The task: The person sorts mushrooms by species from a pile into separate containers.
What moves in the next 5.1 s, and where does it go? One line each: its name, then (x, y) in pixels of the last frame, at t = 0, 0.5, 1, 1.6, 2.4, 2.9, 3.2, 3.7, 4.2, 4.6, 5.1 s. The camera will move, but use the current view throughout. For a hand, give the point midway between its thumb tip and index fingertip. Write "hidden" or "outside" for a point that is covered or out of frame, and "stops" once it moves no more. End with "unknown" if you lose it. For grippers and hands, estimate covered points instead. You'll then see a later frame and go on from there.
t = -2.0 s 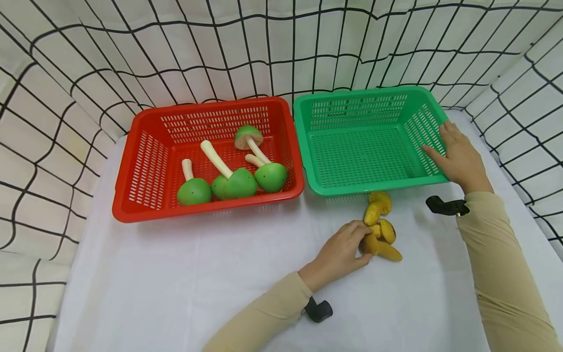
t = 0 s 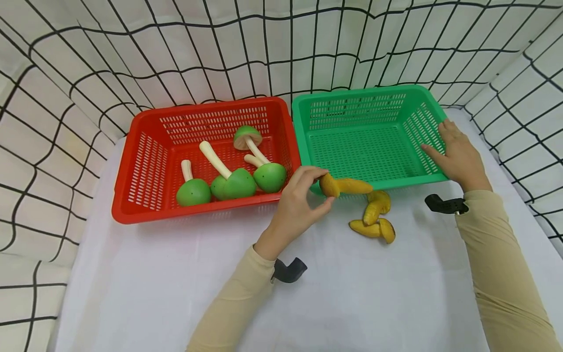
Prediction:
yellow-brown toy mushroom: (345, 186) (336, 167) (334, 166) (330, 175) stops
left hand: (319, 186) (312, 168) (312, 167) (312, 170) (313, 172) (327, 198) (339, 214) (346, 224) (348, 225) stops

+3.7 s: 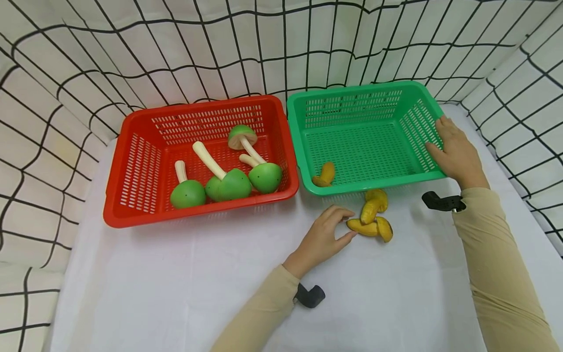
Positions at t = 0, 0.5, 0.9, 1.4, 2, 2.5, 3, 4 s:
yellow toy mushroom: (370, 229) (370, 229) (370, 230) (372, 227) (373, 227) (373, 229) (373, 230) (370, 216)

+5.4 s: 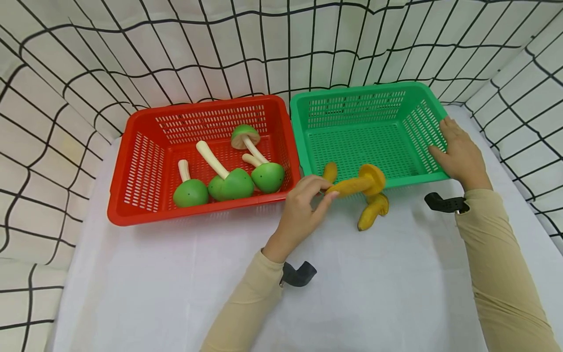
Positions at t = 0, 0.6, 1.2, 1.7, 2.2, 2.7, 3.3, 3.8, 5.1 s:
yellow toy mushroom: (357, 184) (344, 174) (340, 173) (340, 175) (337, 177) (329, 177) stops
left hand: (324, 193) (316, 182) (313, 181) (314, 183) (315, 183) (314, 182) (311, 181) (313, 190) (340, 222)

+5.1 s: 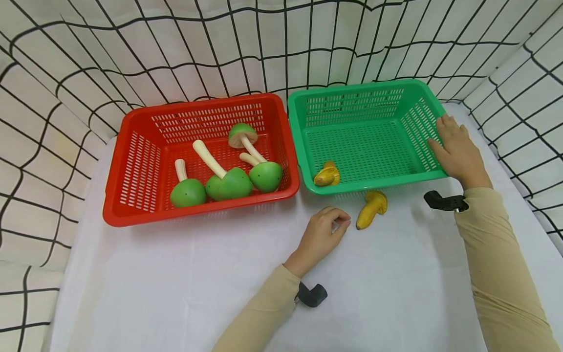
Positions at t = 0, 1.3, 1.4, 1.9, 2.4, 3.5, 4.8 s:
yellow toy mushroom: (370, 209) (370, 208) (370, 208) (372, 210) (372, 210) (368, 213) (335, 198)
left hand: (339, 221) (349, 219) (349, 218) (349, 219) (349, 220) (344, 223) (315, 216)

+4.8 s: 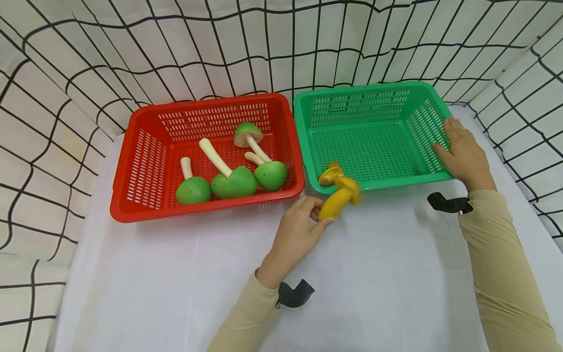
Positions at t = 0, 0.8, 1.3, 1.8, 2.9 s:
yellow toy mushroom: (340, 198) (315, 192) (325, 175) (332, 164) (346, 156)
left hand: (319, 216) (297, 212) (306, 192) (315, 178) unknown

